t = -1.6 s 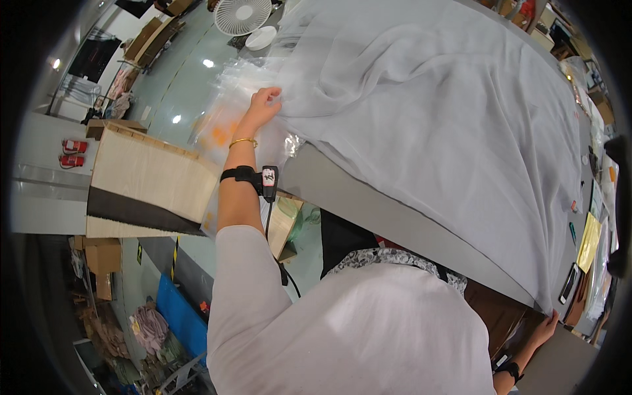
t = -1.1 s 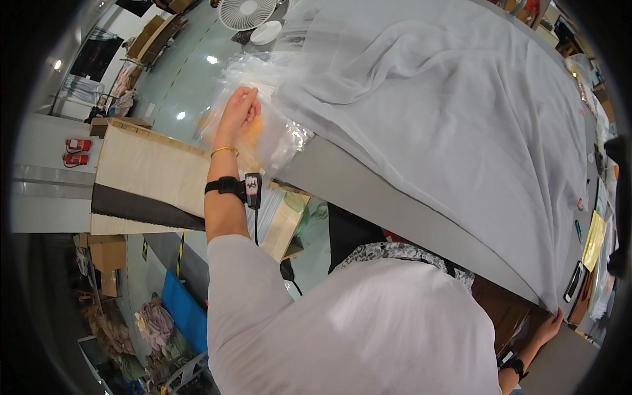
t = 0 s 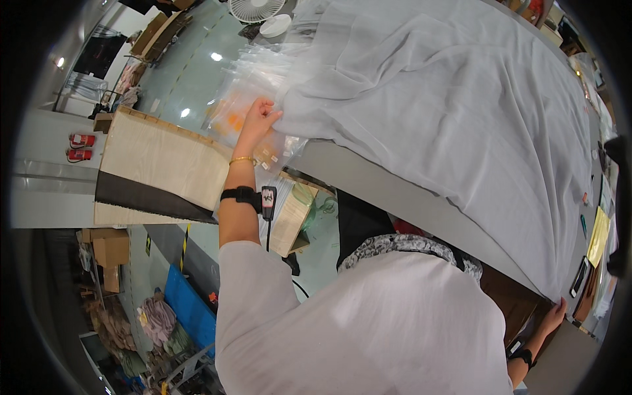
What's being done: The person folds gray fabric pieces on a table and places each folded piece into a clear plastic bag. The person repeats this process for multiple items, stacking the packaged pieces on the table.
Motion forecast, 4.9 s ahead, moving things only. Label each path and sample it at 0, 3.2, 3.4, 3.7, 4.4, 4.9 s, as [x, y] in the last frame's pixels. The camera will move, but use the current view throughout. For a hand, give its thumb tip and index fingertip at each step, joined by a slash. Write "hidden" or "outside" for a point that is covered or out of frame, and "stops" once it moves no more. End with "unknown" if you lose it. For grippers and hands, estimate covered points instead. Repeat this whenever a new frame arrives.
light gray fabric piece: [454, 123] hidden hidden [551, 213] [461, 164] [468, 163]

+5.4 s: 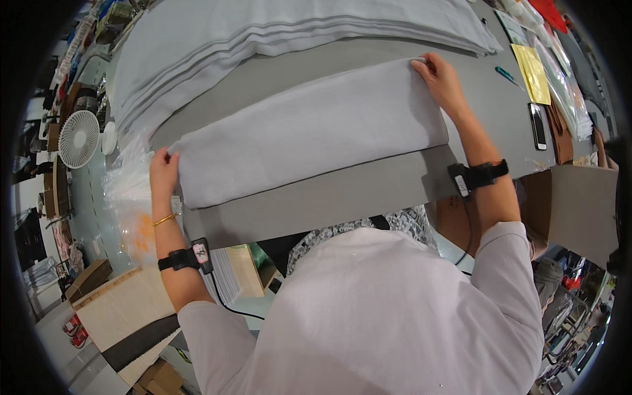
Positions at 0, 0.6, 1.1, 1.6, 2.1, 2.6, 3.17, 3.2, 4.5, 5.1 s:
light gray fabric piece: [311, 133] [341, 135] [285, 152] [286, 138] [313, 126] [305, 132] stops
clear plastic bag with gold print: hidden hidden hidden hidden [143, 232] [149, 223] [141, 230] [139, 233] [310, 214] [138, 79]
left hand: [175, 152]/[169, 145] [249, 172]/[232, 152] [240, 156]/[237, 150] [276, 160]/[252, 130] [149, 188]/[149, 188] [155, 183]/[152, 188] [146, 202]/[142, 201] [143, 202]/[139, 200] [242, 231]/[239, 224] [162, 142]/[149, 131]
right hand: [415, 64]/[423, 62] [467, 91]/[461, 93] [277, 160]/[277, 133] [322, 141]/[309, 95] [294, 166]/[274, 137] [256, 268]/[200, 250] outside outside [389, 187]/[401, 175] [339, 161]/[325, 123]

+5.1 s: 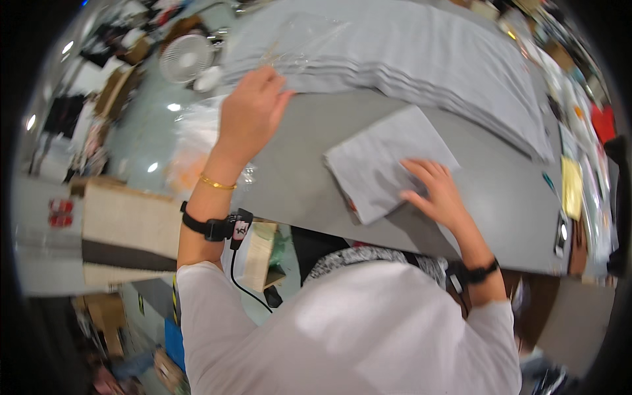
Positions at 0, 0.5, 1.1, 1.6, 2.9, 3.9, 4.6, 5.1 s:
light gray fabric piece: [390, 163] [385, 182] [401, 191] [370, 163] [351, 152] [358, 145] [355, 151] [346, 147]
clear plastic bag with gold print: [301, 47] [323, 127] [349, 153] [354, 149] [350, 150] [355, 143] [355, 150] [346, 147]
left hand: [291, 104]/[284, 90] [357, 177]/[343, 145] [366, 186]/[377, 165] [359, 206]/[367, 188] [295, 180]/[306, 161] [311, 180]/[320, 154] [327, 172]/[337, 149] [352, 194]/[366, 168]
right hand: [406, 196]/[409, 163] [354, 191]/[359, 159] [390, 198]/[388, 178] [381, 196]/[369, 162] [349, 199]/[334, 177] [326, 173]/[335, 172] [344, 216]/[331, 193] [376, 195]/[376, 169]

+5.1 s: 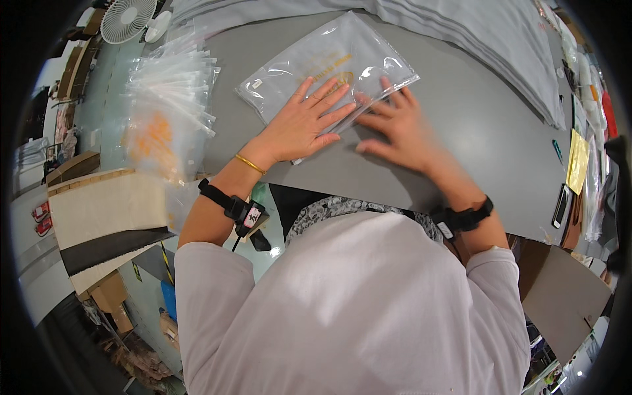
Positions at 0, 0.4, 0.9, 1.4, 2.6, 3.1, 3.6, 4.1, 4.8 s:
light gray fabric piece: [328, 81] [323, 80] [327, 76] [301, 77] [153, 206] hidden hidden hidden hidden
clear plastic bag with gold print: [328, 81] [323, 82] [327, 76] [301, 77] [153, 206] hidden hidden hidden hidden
light gray fabric piece: [464, 20] [464, 20] [464, 20] [464, 20] [464, 20] outside outside outside [411, 94]
left hand: [338, 138]/[355, 107] [295, 166]/[304, 153] [293, 162]/[295, 155] [308, 152]/[306, 146] [163, 228]/[160, 219] [185, 201]/[175, 195] [354, 23]/[348, 30] outside [144, 38]/[140, 30]
right hand: [367, 140]/[367, 108] [383, 104]/[385, 69] [313, 159]/[309, 151] [317, 147]/[315, 139] [359, 115]/[361, 114] [484, 58]/[483, 48] [514, 27]/[511, 21] [551, 112]/[553, 101] [521, 140]/[522, 139]

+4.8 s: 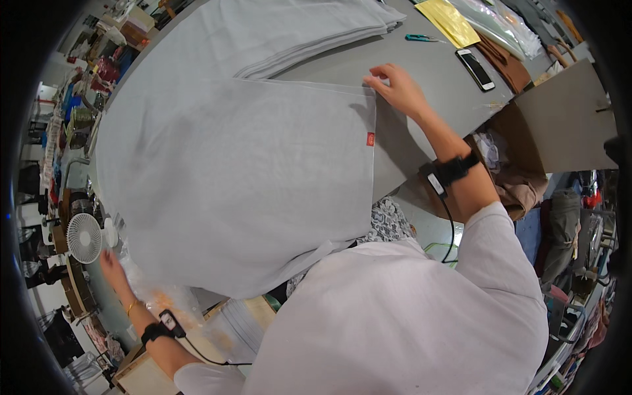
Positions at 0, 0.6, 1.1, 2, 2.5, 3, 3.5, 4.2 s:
light gray fabric piece: [242, 173] [221, 179] [188, 255] [189, 237] [159, 181] [190, 129] [233, 158] [231, 217]
left hand: [109, 249]/[102, 245] [241, 102]/[247, 90] [251, 314]/[244, 311] [223, 202]/[218, 205] [75, 330]/[63, 321] unknown
right hand: [366, 83]/[371, 79] [449, 129]/[449, 120] [440, 130]/[435, 126] [248, 175]/[240, 178] unknown

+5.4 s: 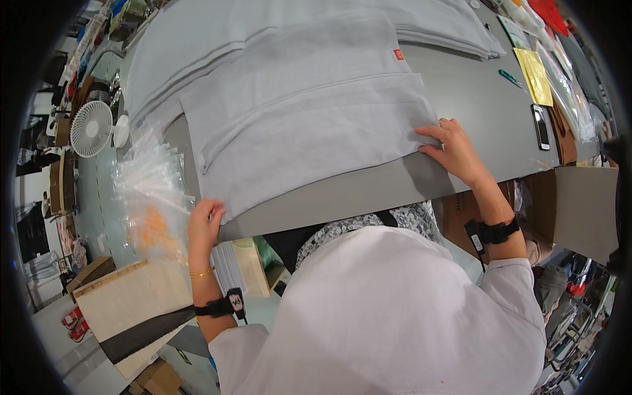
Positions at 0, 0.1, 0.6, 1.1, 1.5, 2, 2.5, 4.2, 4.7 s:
light gray fabric piece: [306, 118] [307, 118] [303, 137] [318, 130] [306, 135] [301, 139] [335, 116] [347, 101] [338, 108]
clear plastic bag with gold print: hidden hidden hidden hidden hidden hidden [153, 217] [305, 190] [213, 95]
left hand: [224, 217]/[214, 196] [219, 225]/[214, 212] [161, 197]/[165, 198] [256, 171]/[240, 147] [243, 155]/[248, 147] [245, 149]/[229, 139] [157, 199]/[154, 196] [286, 230]/[289, 213] [219, 122]/[223, 109]
right hand: [427, 151]/[421, 134] [433, 154]/[427, 139] [417, 77]/[421, 78] [420, 93]/[429, 90] [316, 110]/[319, 84] [328, 144]/[327, 106] [362, 122]/[351, 87] [368, 203]/[359, 187] [364, 93]/[366, 72]

